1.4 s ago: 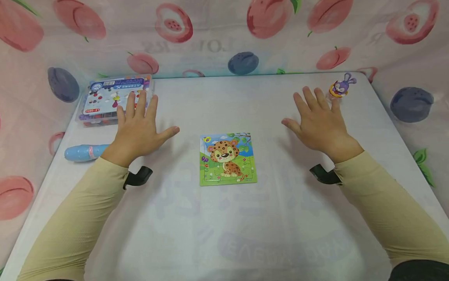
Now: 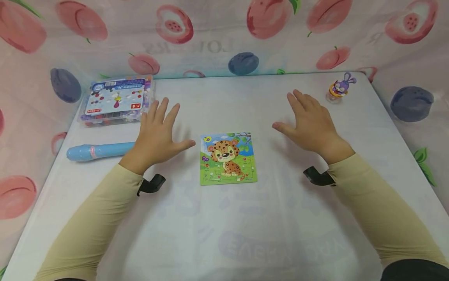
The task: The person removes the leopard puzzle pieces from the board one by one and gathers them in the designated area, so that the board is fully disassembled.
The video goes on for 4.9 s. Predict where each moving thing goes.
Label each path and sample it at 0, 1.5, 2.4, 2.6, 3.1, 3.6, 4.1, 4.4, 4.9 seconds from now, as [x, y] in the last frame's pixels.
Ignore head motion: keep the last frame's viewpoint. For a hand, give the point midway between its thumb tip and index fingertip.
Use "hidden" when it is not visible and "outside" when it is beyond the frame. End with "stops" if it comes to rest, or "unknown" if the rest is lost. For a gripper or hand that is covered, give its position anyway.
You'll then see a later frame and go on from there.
left hand: [187, 124] [217, 152] [222, 154] [222, 153] stops
right hand: [282, 110] [244, 143] [240, 143] [240, 143] [243, 144] [243, 143] [241, 143] [239, 144] [248, 138]

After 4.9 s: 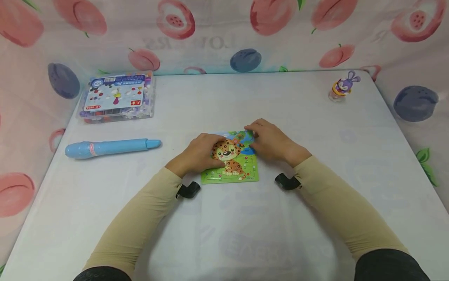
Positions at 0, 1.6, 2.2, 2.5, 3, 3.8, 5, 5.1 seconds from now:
blue and green leafy corner puzzle piece: [246, 138] [314, 138] [314, 138] [314, 138] [317, 137] [319, 135] hidden hidden
right hand: [250, 136] [318, 136] [318, 135] [318, 135] [323, 135] [319, 137] [289, 132] [282, 133]

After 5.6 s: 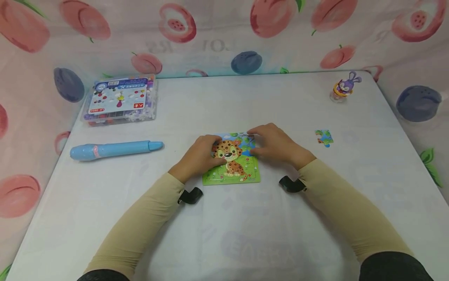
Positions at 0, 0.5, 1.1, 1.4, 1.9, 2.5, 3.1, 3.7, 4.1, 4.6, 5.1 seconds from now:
puzzle piece with leopard's spotted forehead: [228, 144] [228, 144] [228, 143] [228, 143] [227, 143] [228, 142] [228, 142] [253, 136] [278, 137] [297, 139] [304, 139]
right hand: [251, 142] [240, 147] [239, 145] [238, 143] [237, 142] [234, 142] [233, 141] [261, 135] [285, 136] [303, 138] [310, 138]

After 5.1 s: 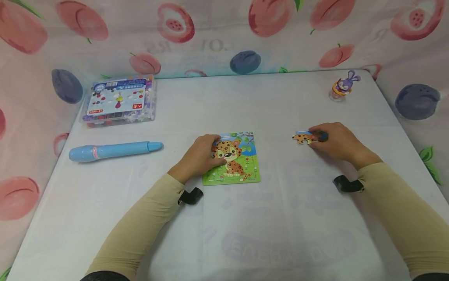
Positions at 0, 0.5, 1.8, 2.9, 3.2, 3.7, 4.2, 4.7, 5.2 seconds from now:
left hand: [224, 149] [224, 149] [224, 149] [224, 149] [225, 149] [220, 150] [218, 149] [217, 148] [216, 147]
right hand: [310, 137] [307, 136] [309, 137] [322, 134] [323, 134] [308, 129] [269, 134] [235, 145] [223, 150]

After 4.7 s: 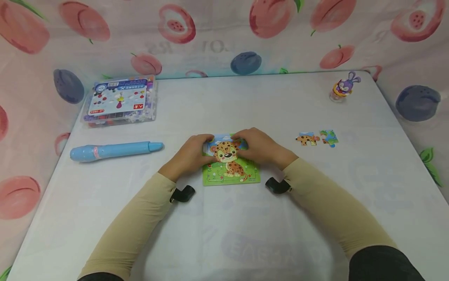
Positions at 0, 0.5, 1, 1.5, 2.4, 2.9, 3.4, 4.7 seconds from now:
corner puzzle piece with yellow flower and leopard ear: [213, 146] [213, 146] [212, 145] [213, 144] [214, 144] [228, 143] [258, 139] [288, 142]
right hand: [235, 146] [224, 151] [221, 150] [221, 150] [221, 146] [234, 142] [264, 137] [292, 140]

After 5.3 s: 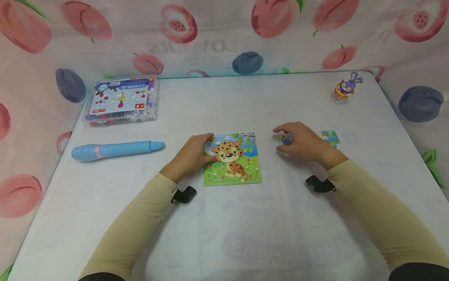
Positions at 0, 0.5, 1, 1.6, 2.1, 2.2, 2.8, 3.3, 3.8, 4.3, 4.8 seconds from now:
green and blue edge puzzle piece with leopard cheek: [246, 158] [246, 158] [246, 158] [246, 158] [247, 157] [247, 156] [247, 156] [248, 156] [271, 153] [301, 160] [324, 162]
left hand: [218, 147] [222, 153] [228, 161] [234, 163] stops
right hand: [277, 140] [259, 149] [253, 157] [251, 157] [250, 158] [250, 158] [250, 156] [251, 155] [277, 152] [306, 159] [328, 162]

